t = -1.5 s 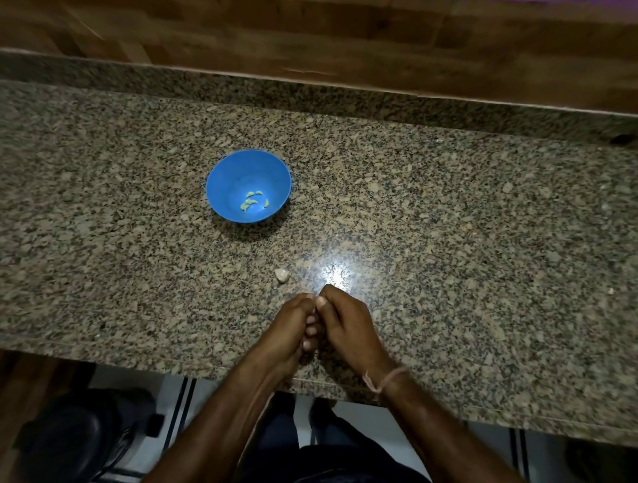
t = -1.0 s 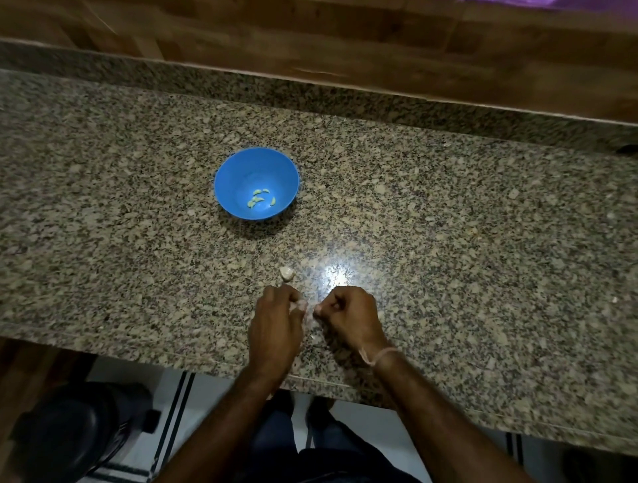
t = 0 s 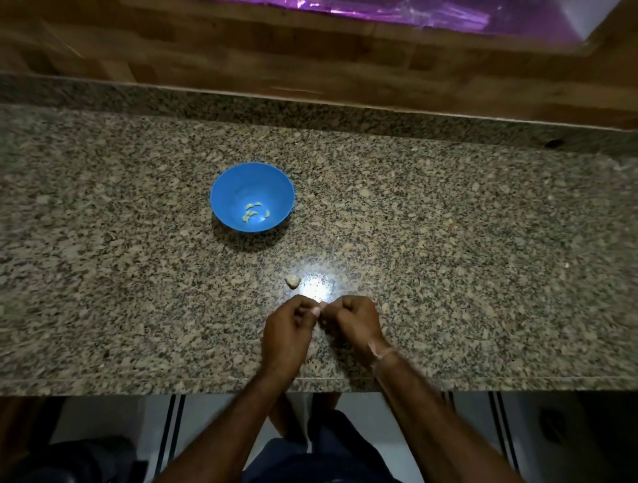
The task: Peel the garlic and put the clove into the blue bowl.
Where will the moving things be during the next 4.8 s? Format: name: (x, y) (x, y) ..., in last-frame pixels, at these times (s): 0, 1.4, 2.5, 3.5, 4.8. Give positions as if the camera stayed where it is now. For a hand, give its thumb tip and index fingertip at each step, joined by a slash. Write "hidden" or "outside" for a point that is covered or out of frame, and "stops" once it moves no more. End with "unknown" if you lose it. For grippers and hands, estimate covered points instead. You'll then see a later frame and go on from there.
garlic clove: (320, 308) (325, 294) (328, 296) (334, 297) (325, 297)
left hand: (314, 305)/(317, 307) (319, 288)/(317, 305) (322, 297)/(326, 298) (331, 295)/(333, 300) (320, 295)/(322, 302)
right hand: (317, 307)/(327, 322) (327, 287)/(324, 306) (331, 287)/(326, 305) (337, 288)/(346, 311) (327, 301)/(330, 306)

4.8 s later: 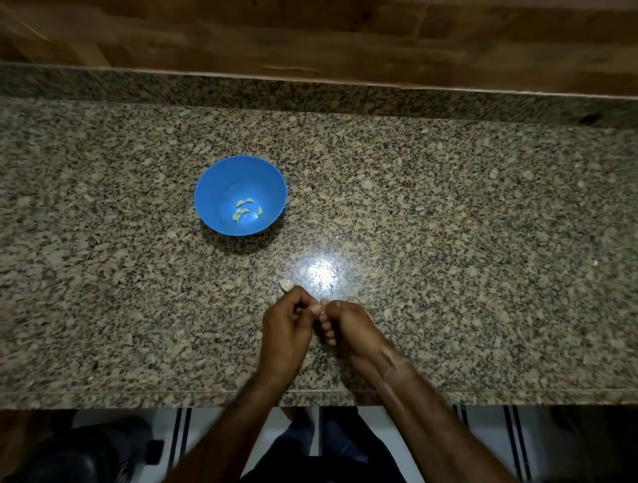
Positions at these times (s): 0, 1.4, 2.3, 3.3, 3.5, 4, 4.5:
left hand: (315, 305)/(316, 314) (314, 304)/(322, 310) (313, 306)/(319, 306) (320, 305)/(324, 302) (321, 303)/(327, 300) (323, 304)/(327, 305) (322, 299)/(326, 296)
right hand: (324, 309)/(326, 316) (329, 313)/(326, 315) (338, 305)/(331, 307) (330, 301)/(323, 307) (333, 293)/(329, 308) (330, 298)/(326, 304) (331, 302)/(328, 298)

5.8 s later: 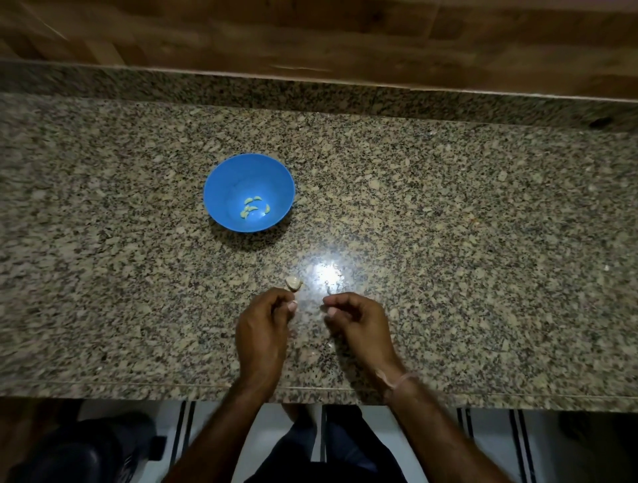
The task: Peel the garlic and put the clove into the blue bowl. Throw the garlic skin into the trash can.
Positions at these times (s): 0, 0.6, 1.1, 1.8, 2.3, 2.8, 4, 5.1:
garlic clove: (292, 304) (276, 304) (263, 305) (263, 305) (263, 305) (263, 305) hidden hidden
garlic skin: (309, 355) (320, 328) (328, 308) (320, 314) (297, 334) (262, 363) outside outside
left hand: (289, 303)/(295, 301) (328, 303)/(337, 293) (319, 310)/(327, 312) (314, 317)/(321, 319) (294, 339)/(304, 343) (256, 365)/(262, 366) outside outside
right hand: (331, 311)/(325, 303) (347, 308)/(343, 282) (357, 307)/(345, 297) (345, 315)/(334, 307) (332, 347)/(326, 348) (289, 349)/(289, 358) outside outside

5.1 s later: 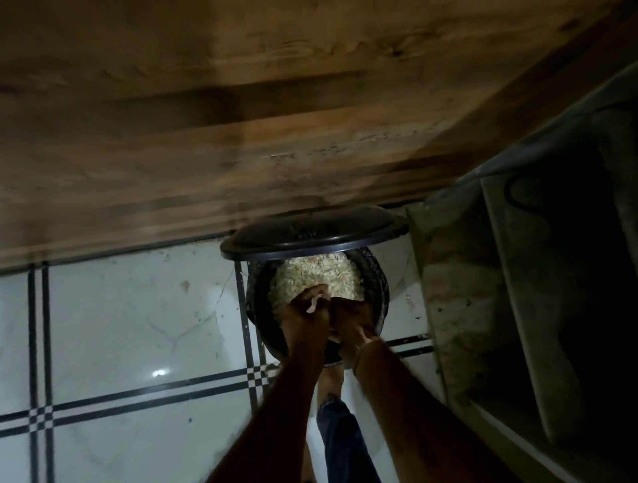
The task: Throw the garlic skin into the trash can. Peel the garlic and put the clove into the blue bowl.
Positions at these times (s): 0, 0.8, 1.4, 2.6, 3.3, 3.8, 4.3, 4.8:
left hand: (321, 298)/(330, 287) (349, 346)/(331, 321) unknown
right hand: (326, 305)/(323, 308) (393, 382)/(371, 367) unknown

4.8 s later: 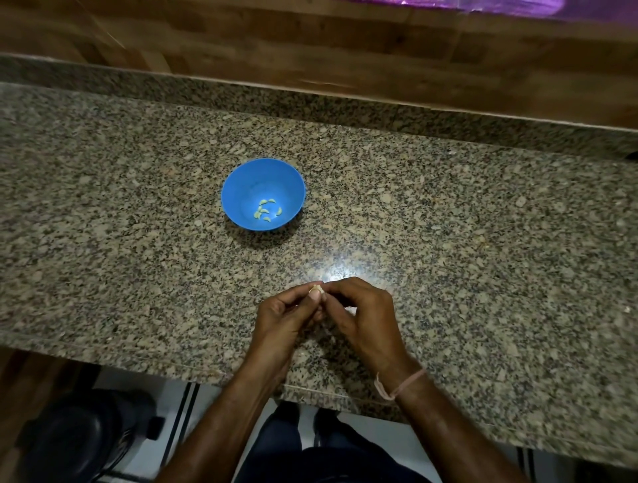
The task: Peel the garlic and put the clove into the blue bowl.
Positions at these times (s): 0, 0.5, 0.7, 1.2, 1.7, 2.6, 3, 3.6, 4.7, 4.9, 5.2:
partial garlic bulb: (316, 293) (318, 299) (298, 293) stops
garlic clove: hidden (327, 294) (330, 306) (326, 317) (324, 323) (326, 322) (312, 314) (310, 313) (317, 317) stops
left hand: (318, 294)/(323, 283) (320, 301)/(324, 293) (301, 293)/(300, 283) (307, 327)/(282, 298) (307, 329)/(279, 290) (304, 333)/(279, 293) (308, 311)/(308, 315) (304, 309)/(308, 317) (312, 317)/(319, 321) stops
right hand: (324, 293)/(320, 285) (331, 296)/(328, 297) (336, 307)/(333, 310) (331, 313)/(327, 315) (334, 324)/(324, 329) (328, 319)/(328, 324) (312, 312)/(308, 325) (320, 309)/(323, 327) (324, 306)/(321, 322) stops

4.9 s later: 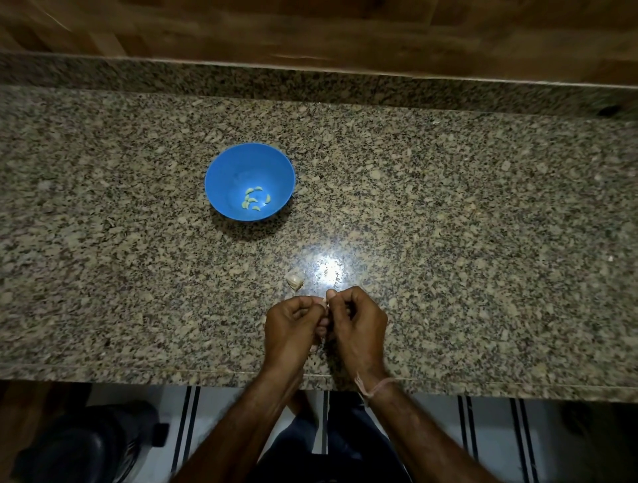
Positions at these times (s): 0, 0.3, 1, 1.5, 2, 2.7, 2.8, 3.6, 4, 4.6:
garlic clove: (327, 304) (325, 303) (330, 296) (327, 297) (331, 295) (336, 293) (333, 295) (330, 298) (329, 292) (327, 297)
left hand: (321, 303)/(327, 306) (320, 304)/(326, 308) (326, 295)/(328, 293) (321, 297)/(325, 293) (323, 294)/(329, 297) (331, 292)/(336, 292) (329, 293)/(333, 295) (325, 290)/(328, 307) (321, 291)/(324, 306) (325, 292)/(326, 311)

